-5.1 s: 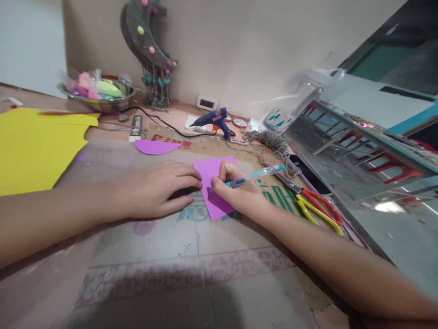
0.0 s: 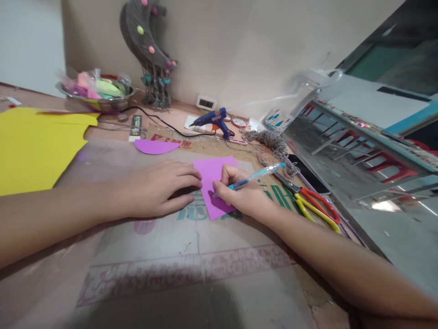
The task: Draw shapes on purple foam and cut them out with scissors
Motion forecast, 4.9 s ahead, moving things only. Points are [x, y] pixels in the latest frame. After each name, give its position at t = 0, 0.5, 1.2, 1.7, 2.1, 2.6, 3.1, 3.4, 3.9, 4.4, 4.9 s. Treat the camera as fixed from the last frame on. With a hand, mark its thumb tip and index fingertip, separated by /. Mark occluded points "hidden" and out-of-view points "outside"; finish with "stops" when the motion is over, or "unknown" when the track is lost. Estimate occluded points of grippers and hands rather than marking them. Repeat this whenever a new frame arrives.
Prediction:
purple foam square sheet: [217, 186] [217, 187] [218, 185] [225, 180] [221, 175] [205, 44] [211, 158] [216, 185] stops
blue pen: [250, 178] [252, 177] hidden hidden [359, 140] [283, 156] [283, 156] [283, 156] [283, 156] [255, 150] [14, 5]
scissors with red and yellow handles: [300, 195] [300, 195] [300, 195] [300, 195] [299, 195] [298, 195] [290, 190] [292, 184] [286, 179] [279, 173] [272, 177]
left hand: [192, 196]/[201, 190] [192, 197]/[200, 190] [201, 184]/[196, 168] [209, 194]/[207, 163] [203, 163]/[189, 165] [165, 58]/[154, 66] [186, 142]/[182, 147] [171, 137]/[168, 138] unknown
right hand: [213, 182]/[228, 187] [215, 184]/[229, 188] [229, 156]/[236, 168] [242, 150]/[242, 147] [246, 150]/[254, 160] [300, 187]/[291, 184] [299, 197]/[286, 187] [288, 187]/[275, 178] unknown

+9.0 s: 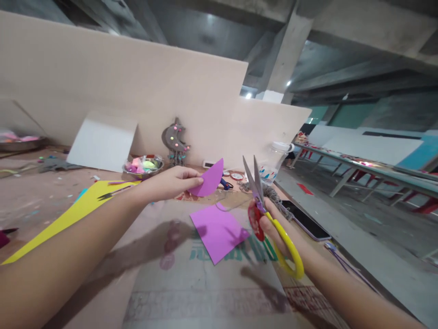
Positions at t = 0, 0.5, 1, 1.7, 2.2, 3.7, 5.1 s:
purple foam half-moon piece: [209, 180] [214, 188] [213, 190] [209, 193] [208, 194] [215, 197] [215, 207]
scissors with red and yellow handles: [264, 210] [241, 206] [242, 211] [239, 212] [237, 212] [240, 214] [240, 217]
left hand: [206, 182]/[202, 192] [219, 181]/[209, 195] [220, 181]/[210, 192] [217, 183]/[209, 194] [216, 184]/[207, 197] [221, 189]/[209, 205] [222, 198]/[209, 210]
right hand: [260, 216]/[251, 208] [237, 219]/[224, 211] [235, 224]/[224, 215] [234, 221]/[222, 217] [233, 222]/[223, 219] [235, 222]/[224, 220] [238, 226]/[218, 210]

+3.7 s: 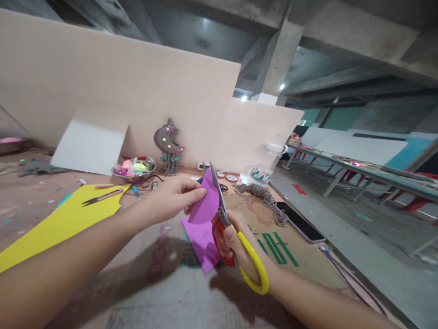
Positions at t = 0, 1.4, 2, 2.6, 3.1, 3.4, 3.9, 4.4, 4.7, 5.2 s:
purple foam half-moon piece: [205, 201] [205, 212] [202, 208] [200, 214] [201, 214] [198, 212] [197, 210] [197, 208] [196, 196] [205, 200]
left hand: [211, 192]/[199, 210] [212, 201]/[199, 215] [211, 191]/[198, 207] [211, 196]/[197, 212] [211, 197]/[202, 211] [209, 195]/[198, 209] [209, 194]/[199, 208] [207, 199]/[199, 206] [200, 193]/[194, 197] [207, 198]/[198, 206]
right hand: [225, 227]/[215, 224] [228, 232]/[209, 214] [226, 229]/[213, 224] [231, 236]/[211, 224] [228, 234]/[209, 223] [225, 232]/[209, 222] [223, 231]/[212, 227] [226, 229]/[214, 228] [227, 229]/[214, 226] [232, 227]/[218, 222]

